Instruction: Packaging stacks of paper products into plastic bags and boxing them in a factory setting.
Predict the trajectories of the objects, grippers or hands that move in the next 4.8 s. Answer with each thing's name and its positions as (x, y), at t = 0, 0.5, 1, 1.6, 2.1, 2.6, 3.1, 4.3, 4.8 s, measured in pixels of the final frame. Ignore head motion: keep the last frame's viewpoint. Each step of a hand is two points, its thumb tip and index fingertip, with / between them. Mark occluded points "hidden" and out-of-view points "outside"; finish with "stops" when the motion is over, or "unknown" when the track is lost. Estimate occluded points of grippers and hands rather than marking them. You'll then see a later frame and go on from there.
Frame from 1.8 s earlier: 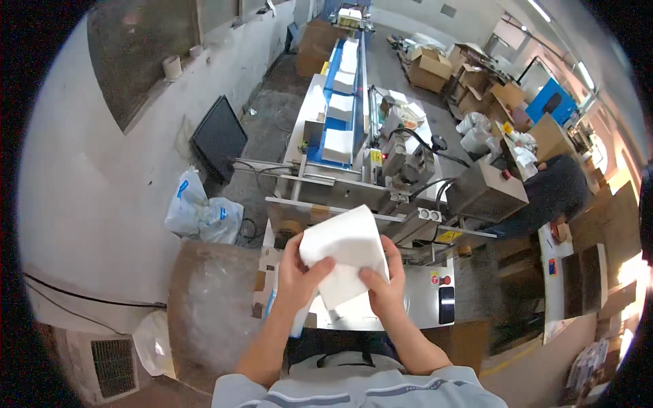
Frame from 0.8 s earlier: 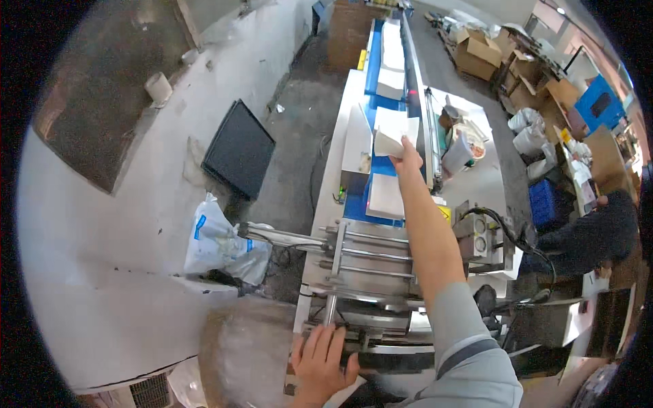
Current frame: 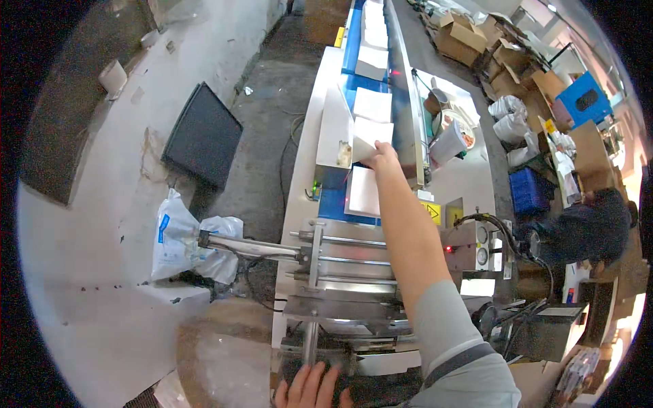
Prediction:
white paper napkin stack with gold logo: (372, 140) (358, 122) (365, 127) (384, 127) (366, 134) (366, 134) hidden hidden hidden
clear plastic bag: hidden hidden hidden hidden hidden hidden outside outside (389, 362)
left hand: (348, 390)/(335, 370) (346, 392)/(334, 374) (345, 393)/(335, 374) (343, 391)/(334, 373) outside/(254, 398) (285, 383)/(279, 381) outside outside (393, 359)/(385, 352)
right hand: (378, 141)/(376, 142) (377, 123)/(377, 126) (371, 132)/(374, 133) (392, 119)/(394, 121) outside outside/(377, 405) outside outside (418, 356)/(421, 349)

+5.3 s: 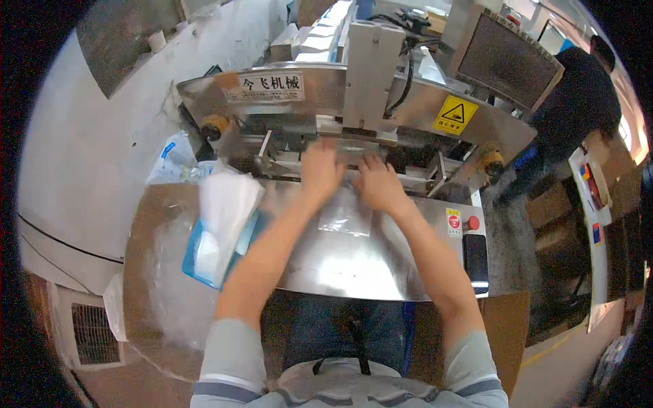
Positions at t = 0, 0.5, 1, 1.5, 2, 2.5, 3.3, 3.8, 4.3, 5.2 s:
white paper napkin stack with gold logo: (307, 61) (307, 61) (307, 61) (307, 61) (307, 61) (339, 186) (369, 299) (362, 306) (433, 300) (454, 392)
clear plastic bag: (346, 205) (344, 197) (346, 197) (348, 197) (344, 201) (344, 198) (381, 307) (415, 332) (459, 319) (451, 392)
right hand: (361, 182)/(364, 163) (357, 179)/(365, 155) (360, 161)/(367, 144) (370, 160)/(375, 150) (396, 249)/(398, 228) (361, 192)/(375, 182) (396, 314)/(401, 271) (421, 350)/(447, 308) (472, 352)/(473, 326) (457, 384)/(456, 383)

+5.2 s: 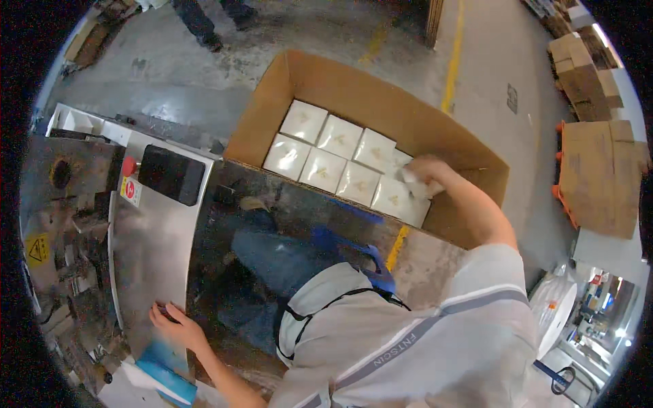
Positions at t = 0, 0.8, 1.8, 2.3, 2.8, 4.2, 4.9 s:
white paper napkin stack with gold logo: (418, 177) (352, 159) hidden hidden hidden hidden hidden
clear plastic bag: (418, 177) (352, 159) hidden hidden hidden hidden hidden
clear plastic bag: hidden hidden (162, 393) (201, 367) (188, 364) (126, 321) (130, 326)
left hand: (171, 305)/(157, 303) (150, 399)/(145, 401) (172, 381)/(165, 372) (198, 357)/(183, 355) (193, 371)/(191, 364) (165, 303)/(146, 307) (161, 305)/(148, 308)
right hand: (411, 166)/(410, 165) (368, 149)/(367, 142) (180, 367)/(144, 355) (202, 348)/(194, 348) (196, 342)/(193, 334) (110, 282)/(95, 269) (113, 288)/(100, 269)

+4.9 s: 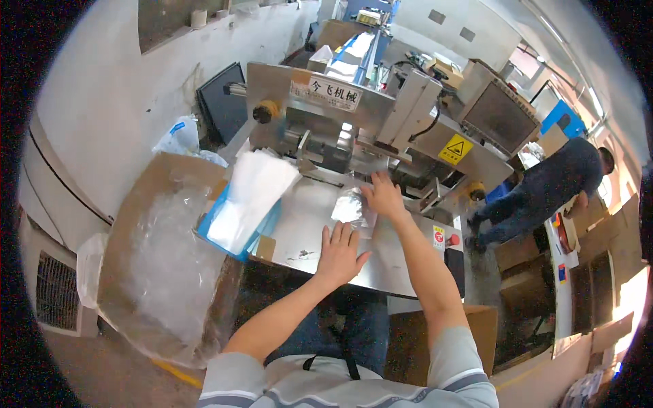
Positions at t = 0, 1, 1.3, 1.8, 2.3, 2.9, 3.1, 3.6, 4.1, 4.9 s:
white paper napkin stack with gold logo: hidden (360, 217) (364, 215) (380, 242) (396, 237) (423, 242) (423, 248) (408, 256) (427, 264) (414, 270)
clear plastic bag: (353, 207) (352, 253) (352, 253) (352, 253) (351, 293) (313, 233) (332, 237) (355, 211) stops
left hand: (371, 253)/(358, 231) (335, 240)/(315, 218) (350, 207)/(329, 212) (373, 236)/(363, 226) (363, 266)/(358, 244) (318, 198)/(312, 188) (327, 191)/(310, 173) (390, 235)/(405, 245) (440, 270)/(430, 251) (429, 256)/(419, 252)
right hand: (366, 189)/(378, 176) (402, 206)/(403, 199) (393, 230)/(393, 224) (399, 243)/(395, 232) (414, 243)/(414, 233) (448, 253)/(438, 241) (447, 257)/(437, 245) (430, 260)/(421, 251) (440, 267)/(443, 262) (460, 281)/(437, 263)

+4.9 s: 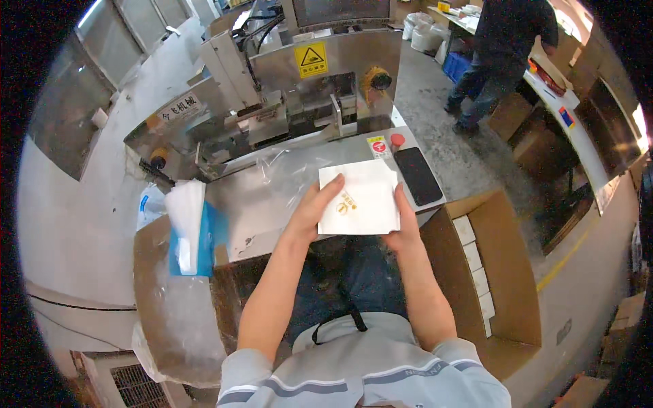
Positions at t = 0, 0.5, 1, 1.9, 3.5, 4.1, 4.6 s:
white paper napkin stack with gold logo: (358, 198) (358, 216) (287, 220) (199, 24) (116, 52) hidden hidden
clear plastic bag: (283, 175) (283, 175) (283, 175) (283, 175) (283, 175) (321, 182) (311, 238)
left hand: (345, 179)/(347, 178) (347, 208)/(322, 180) (248, 218)/(239, 188) (164, 102)/(158, 103) (154, 113)/(154, 110) (297, 180)/(296, 182) (276, 235)/(280, 243)
right hand: (410, 183)/(378, 177) (373, 208)/(373, 192) (327, 186)/(308, 171) (196, 15)/(207, 13) unknown

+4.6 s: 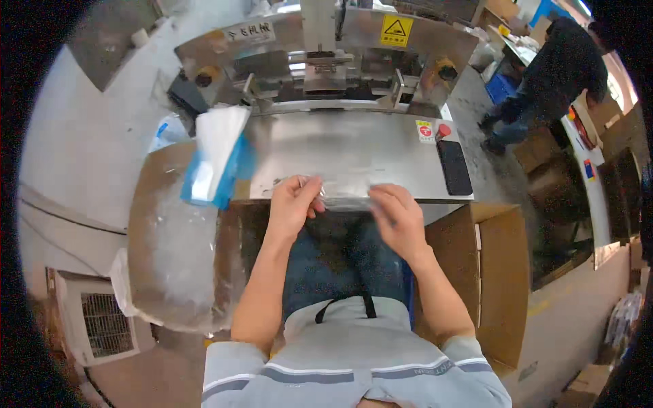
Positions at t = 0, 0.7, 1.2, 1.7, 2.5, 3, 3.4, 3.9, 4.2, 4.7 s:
clear plastic bag: (347, 194) (381, 209) (333, 249) (362, 229) (341, 161) (329, 171) (322, 137) (322, 129) (325, 129) (327, 124)
left hand: (318, 179)/(318, 188) (355, 210)/(355, 205) (312, 241)/(309, 236) (352, 215)/(354, 199) (317, 177)/(317, 173) (304, 150)/(298, 151) (310, 108)/(304, 112) (326, 90)/(316, 83) (341, 160)/(329, 143) (355, 167)/(335, 147)
right hand: (371, 211)/(377, 189) (410, 195)/(422, 176) (354, 230)/(358, 225) (365, 218)/(366, 213) (360, 151)/(362, 150) (357, 146)/(358, 145) (349, 106)/(353, 108) (334, 101)/(336, 91) (323, 104)/(328, 89) (304, 105)/(314, 86)

